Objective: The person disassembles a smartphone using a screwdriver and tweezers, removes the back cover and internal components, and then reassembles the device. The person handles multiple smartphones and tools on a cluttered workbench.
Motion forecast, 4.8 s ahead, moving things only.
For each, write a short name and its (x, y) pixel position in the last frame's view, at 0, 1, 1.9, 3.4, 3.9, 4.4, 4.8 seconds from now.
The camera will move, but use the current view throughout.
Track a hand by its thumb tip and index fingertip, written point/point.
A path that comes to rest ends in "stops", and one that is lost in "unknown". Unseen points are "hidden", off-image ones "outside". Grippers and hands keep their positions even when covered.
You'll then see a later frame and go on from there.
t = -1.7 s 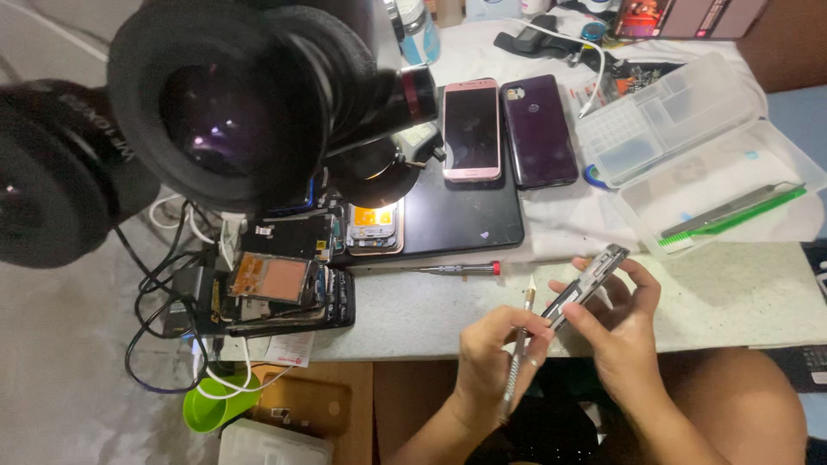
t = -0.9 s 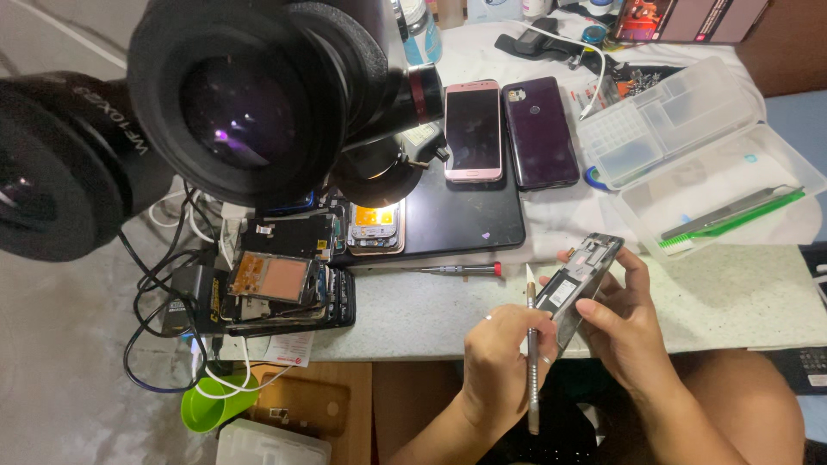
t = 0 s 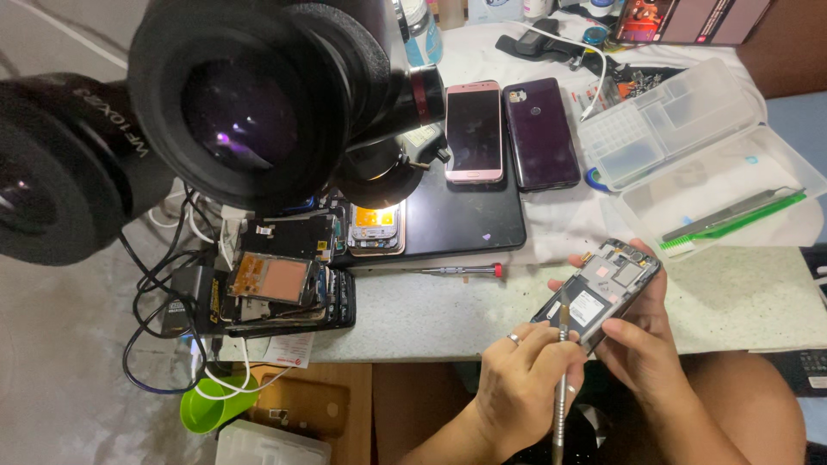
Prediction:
silver precision craft knife: (562, 377) (564, 376) (572, 347) (564, 330) (565, 332) (576, 350) (576, 343)
partly disassembled gold smartphone: (597, 296) (589, 285) (596, 275) (595, 267) stops
left hand: (577, 359)/(574, 356) (596, 340)/(597, 317) (611, 314)/(607, 296) (608, 300)/(604, 286) (603, 309)/(603, 295) (605, 311)/(611, 291) (607, 308)/(612, 287)
right hand: (598, 321)/(632, 240) (578, 321)/(625, 251) (600, 311)/(628, 254) (566, 318)/(621, 251) (567, 309)/(619, 248) (588, 308)/(616, 247) (581, 303)/(613, 247)

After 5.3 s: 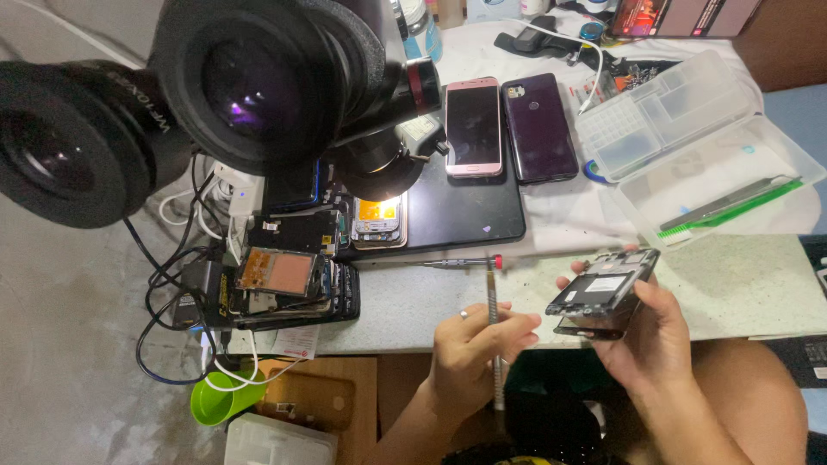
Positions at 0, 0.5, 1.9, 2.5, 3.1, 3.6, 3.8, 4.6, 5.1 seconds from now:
silver precision craft knife: (495, 336) (506, 314) (482, 295) (471, 278) (483, 282) (497, 350) (514, 381) (515, 372) (506, 354)
partly disassembled gold smartphone: (603, 289) (586, 287) (562, 288) (559, 286) (571, 282) (615, 271) (610, 275) (591, 293) (587, 296)
left hand: (545, 339)/(537, 313) (538, 293)/(536, 281) (524, 289)/(520, 269) (515, 270)/(512, 258) (523, 269)/(531, 257) (538, 332)/(536, 309) (539, 361)/(542, 347) (539, 355)/(542, 340) (533, 344)/(539, 329)
right hand: (641, 284)/(624, 248) (616, 274)/(578, 277) (543, 323)/(578, 251) (539, 324)/(578, 252) (549, 313)/(593, 244) (613, 282)/(667, 234) (600, 291)/(657, 238) (567, 324)/(633, 277) (572, 320)/(631, 278)

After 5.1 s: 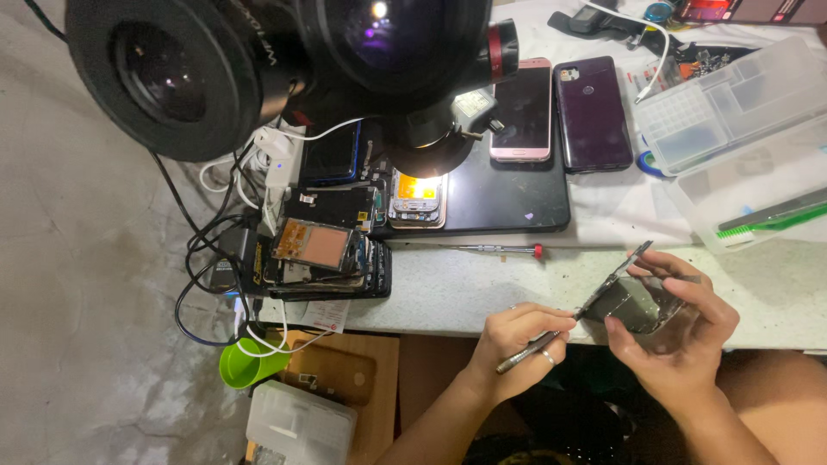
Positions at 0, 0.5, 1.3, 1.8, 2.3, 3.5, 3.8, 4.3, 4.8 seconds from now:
silver precision craft knife: (532, 346) (541, 359) (538, 353) (518, 351) (496, 322) (461, 319) (475, 325) (477, 314) (479, 317)
partly disassembled gold smartphone: (624, 294) (628, 295) (625, 292) (625, 295) (608, 300) (571, 288) (575, 293) (576, 287) (570, 293)
left hand: (561, 338)/(568, 324) (569, 344)/(572, 328) (570, 341)/(571, 329) (575, 327)/(560, 301) (537, 280)/(534, 269) (511, 302)/(513, 277) (509, 300)/(514, 287) (505, 284)/(508, 272) (504, 284)/(509, 271)
right hand: (604, 318)/(677, 279) (600, 317)/(694, 283) (599, 317)/(709, 268) (593, 319)/(697, 269) (600, 333)/(696, 289) (586, 350)/(616, 314) (575, 344)/(578, 337) (626, 317)/(655, 288) (636, 310)/(640, 298)

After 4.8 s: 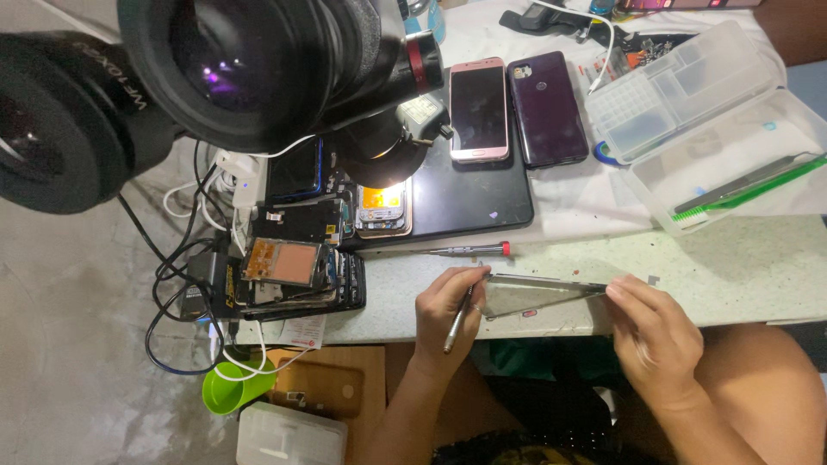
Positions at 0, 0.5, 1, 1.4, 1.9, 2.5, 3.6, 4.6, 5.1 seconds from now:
silver precision craft knife: (460, 318) (458, 321) (486, 347) (496, 344) (548, 327) (517, 329) (503, 354) (508, 357) (506, 383)
partly disassembled gold smartphone: (547, 285) (549, 285) (576, 263) (594, 261) (595, 246) (591, 256) (575, 257) (570, 260) (560, 268)
left hand: (482, 282)/(486, 269) (491, 284)/(488, 270) (510, 295)/(510, 290) (546, 332)/(527, 295) (600, 285)/(592, 261) (565, 295)/(568, 279) (552, 319)/(542, 316) (553, 321)/(543, 308) (534, 359)/(537, 340)
right hand: (613, 296)/(614, 284) (622, 292)/(625, 277) (641, 263)/(629, 219) (614, 261)/(656, 191) (578, 287)/(635, 221) (567, 292)/(635, 222) (556, 290)/(607, 208) (555, 299)/(595, 221) (551, 307)/(579, 229)

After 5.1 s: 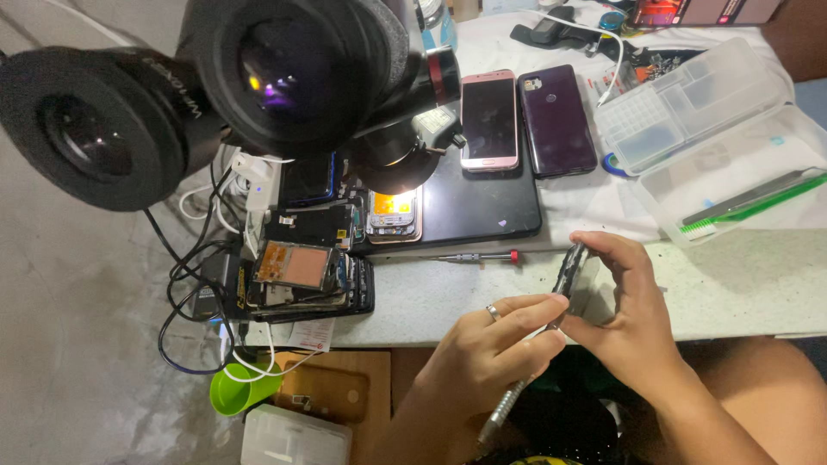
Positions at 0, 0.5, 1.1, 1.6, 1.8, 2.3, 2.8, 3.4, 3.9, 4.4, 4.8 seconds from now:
silver precision craft knife: (513, 390) (513, 382) (501, 381) (521, 399) (490, 368) (474, 335) (506, 372) (509, 349) (506, 334) (521, 376) (505, 366)
partly disassembled gold smartphone: (567, 276) (566, 276) (560, 285) (550, 288) (552, 289) (556, 290) (577, 277) (588, 267) (592, 264) (577, 282) (574, 283)
left hand: (541, 367)/(544, 348) (551, 348)/(555, 333) (542, 347)/(530, 335) (541, 358)/(537, 342) (538, 336)/(528, 325) (526, 326)/(518, 319) (545, 346)/(536, 335) (559, 317)/(552, 313) (559, 316)/(556, 308) (558, 331)/(556, 317) (550, 328)/(546, 315)
right hand: (558, 316)/(587, 238) (561, 317)/(597, 244) (545, 318)/(594, 255) (538, 320)/(577, 267) (533, 321)/(579, 267) (543, 322)/(581, 264) (555, 305)/(596, 258) (567, 296)/(609, 257) (573, 295)/(610, 257) (560, 311)/(604, 263) (554, 316)/(596, 262)

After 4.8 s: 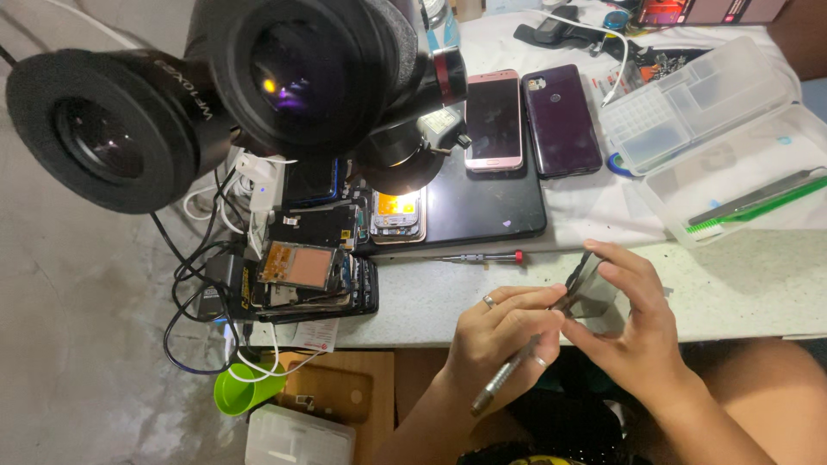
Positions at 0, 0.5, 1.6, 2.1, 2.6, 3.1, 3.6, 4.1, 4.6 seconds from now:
silver precision craft knife: (509, 367) (507, 359) (495, 355) (511, 370) (527, 380) (533, 359) (538, 359) (510, 304) (490, 253)
partly disassembled gold smartphone: (579, 283) (569, 292) (568, 298) (587, 284) (603, 279) (604, 276) (612, 273) (600, 250) (595, 258)
left hand: (554, 329)/(551, 315) (551, 321)/(547, 307) (545, 325)/(548, 310) (563, 338)/(559, 327) (580, 345)/(581, 332) (580, 328)/(579, 318) (589, 328)/(587, 321) (565, 283)/(558, 282) (537, 258)/(528, 240)
right hand: (558, 317)/(601, 263) (548, 328)/(581, 277) (557, 332)/(578, 282) (567, 323)/(612, 273) (577, 311)/(630, 273) (581, 302)/(633, 268) (588, 301)/(644, 267) (587, 289)/(619, 240) (631, 267)/(662, 225)

